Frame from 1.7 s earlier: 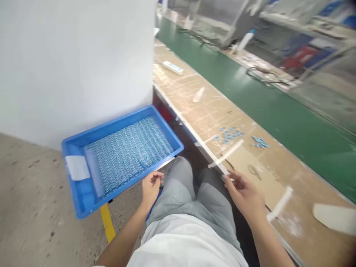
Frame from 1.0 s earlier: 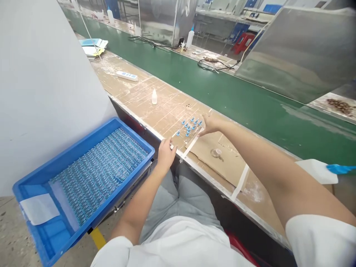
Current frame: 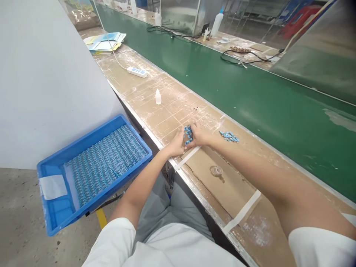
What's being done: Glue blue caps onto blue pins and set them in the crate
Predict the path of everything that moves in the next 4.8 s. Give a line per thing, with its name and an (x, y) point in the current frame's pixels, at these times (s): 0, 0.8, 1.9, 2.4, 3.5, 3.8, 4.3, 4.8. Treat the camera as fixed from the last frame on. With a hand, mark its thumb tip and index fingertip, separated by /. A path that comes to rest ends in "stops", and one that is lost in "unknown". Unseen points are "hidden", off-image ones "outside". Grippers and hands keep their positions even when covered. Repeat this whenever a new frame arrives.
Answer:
bunch of blue capped pins: (189, 135) (185, 130) (184, 129) (193, 123) (74, 214) (66, 225) (64, 246) (55, 243)
left hand: (183, 148)/(185, 127) (181, 142)/(178, 122) (177, 138)/(183, 124) (172, 130)/(174, 119) (50, 223)/(47, 229) (40, 235)/(39, 241) (25, 259)/(42, 241) (22, 251)/(29, 246)
right hand: (185, 148)/(188, 129) (181, 134)/(184, 128) (180, 133)/(181, 130) (186, 125)/(190, 125) (41, 238)/(54, 226) (1, 254)/(32, 235) (6, 231)/(33, 227) (2, 232)/(16, 229)

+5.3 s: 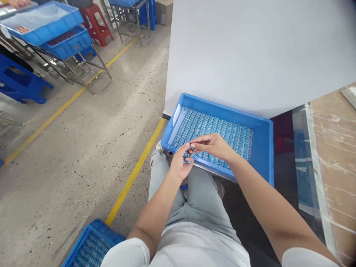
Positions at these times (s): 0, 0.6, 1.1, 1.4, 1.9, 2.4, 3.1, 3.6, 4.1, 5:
bunch of blue capped pins: (187, 156) (169, 139) (161, 142) (160, 143) (160, 143) (159, 144) (165, 143) (199, 155) (207, 161) (173, 162)
single blue capped pin: outside outside outside outside outside outside outside outside (311, 184) (231, 127)
left hand: (190, 144)/(189, 145) (170, 130)/(171, 130) (161, 135)/(161, 135) (161, 136)/(161, 136) (161, 137)/(160, 137) (161, 138)/(160, 137) (164, 137)/(166, 136) (201, 148)/(202, 146) (209, 156)/(209, 153) (170, 152)/(174, 153)
right hand: (193, 146)/(189, 144) (185, 113)/(187, 112) (184, 113)/(184, 113) (184, 115)/(184, 112) (184, 114)/(184, 112) (185, 113)/(186, 111) (209, 99)/(209, 99) outside unknown

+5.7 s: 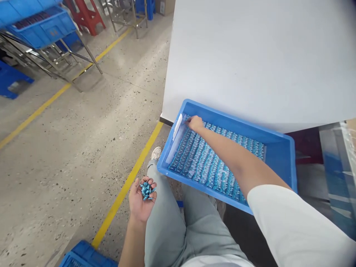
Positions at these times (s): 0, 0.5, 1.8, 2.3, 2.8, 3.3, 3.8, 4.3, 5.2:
bunch of blue capped pins: (146, 191) (147, 193) (145, 191) (160, 175) (173, 175) (175, 175) (171, 171) (169, 165) (160, 170)
left hand: (142, 179)/(146, 180) (143, 180)/(148, 182) (142, 180)/(148, 180) (153, 157)/(165, 164) (172, 155)/(175, 167) (169, 152)/(176, 167) (168, 153)/(178, 162) (171, 154)/(174, 154) (159, 159)/(165, 159)
right hand: (186, 123)/(187, 123) (187, 125)/(185, 122) (186, 124)/(186, 123) (163, 161)/(162, 157) (174, 169)/(173, 167) (174, 168)/(173, 166) (173, 160)/(171, 157) (177, 156)/(177, 154) (183, 127)/(183, 126)

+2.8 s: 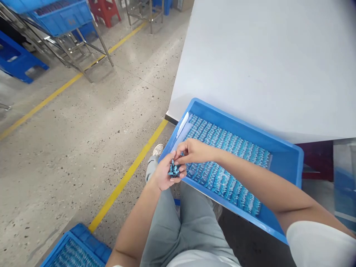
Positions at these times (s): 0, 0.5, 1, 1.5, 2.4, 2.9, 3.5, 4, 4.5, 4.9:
bunch of blue capped pins: (174, 170) (176, 170) (172, 166) (171, 160) (161, 164) (159, 167) (157, 168) (158, 168) (215, 160) (239, 161)
left hand: (175, 150)/(176, 163) (173, 147)/(178, 163) (171, 148)/(181, 158) (174, 149)/(177, 150) (162, 153)/(167, 154) (161, 158)/(164, 158) (159, 159)/(162, 160) (158, 158)/(162, 159) (212, 154)/(223, 154) (251, 163)/(261, 154)
right hand: (175, 164)/(175, 162) (176, 163)/(175, 161) (176, 154)/(174, 152) (180, 152)/(180, 150) (188, 125)/(188, 124) (188, 126)/(189, 123) (189, 125)/(190, 123) (196, 116)/(197, 117) (234, 157)/(218, 146) (249, 154)/(245, 155)

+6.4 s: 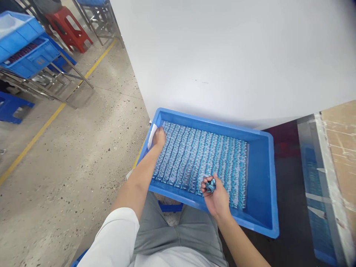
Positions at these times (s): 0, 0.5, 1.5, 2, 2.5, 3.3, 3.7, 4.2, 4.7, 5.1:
bunch of blue capped pins: (211, 185) (191, 167) (192, 184) (202, 194) (203, 194) (202, 193) (201, 193) (202, 193) (201, 194) (200, 191)
left hand: (165, 133)/(165, 129) (187, 163)/(190, 155) (161, 136)/(164, 134) (168, 137)/(165, 135) unknown
right hand: (214, 174)/(210, 181) (198, 155)/(188, 164) (189, 172)/(189, 177) (199, 183)/(200, 189) (199, 183)/(200, 189) (198, 183)/(199, 189) (199, 182)/(199, 188) (199, 182)/(200, 189) (199, 183)/(200, 189) (199, 179)/(196, 185)

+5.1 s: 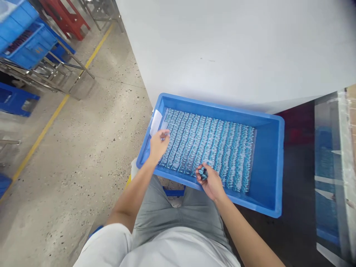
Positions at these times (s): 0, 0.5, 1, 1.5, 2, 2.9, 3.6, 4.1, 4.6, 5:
bunch of blue capped pins: (203, 174) (163, 163) (148, 166) (153, 173) (139, 163) (137, 163) (176, 172) (205, 178) (209, 185) (209, 185)
left hand: (169, 136)/(170, 131) (163, 154)/(169, 149) (149, 155)/(154, 150) (157, 160)/(161, 156) (139, 151)/(143, 151) (138, 157)/(141, 156) (185, 167)/(187, 160) (161, 129)/(165, 125) (168, 126)/(165, 123) (168, 127)/(165, 124)
right hand: (202, 162)/(199, 168) (168, 158)/(161, 160) (169, 152)/(165, 150) (161, 157)/(160, 155) (159, 135)/(161, 133) (163, 125)/(165, 125) (176, 154)/(175, 148) (204, 168)/(202, 169) (208, 174)/(205, 176) (209, 174)/(204, 176)

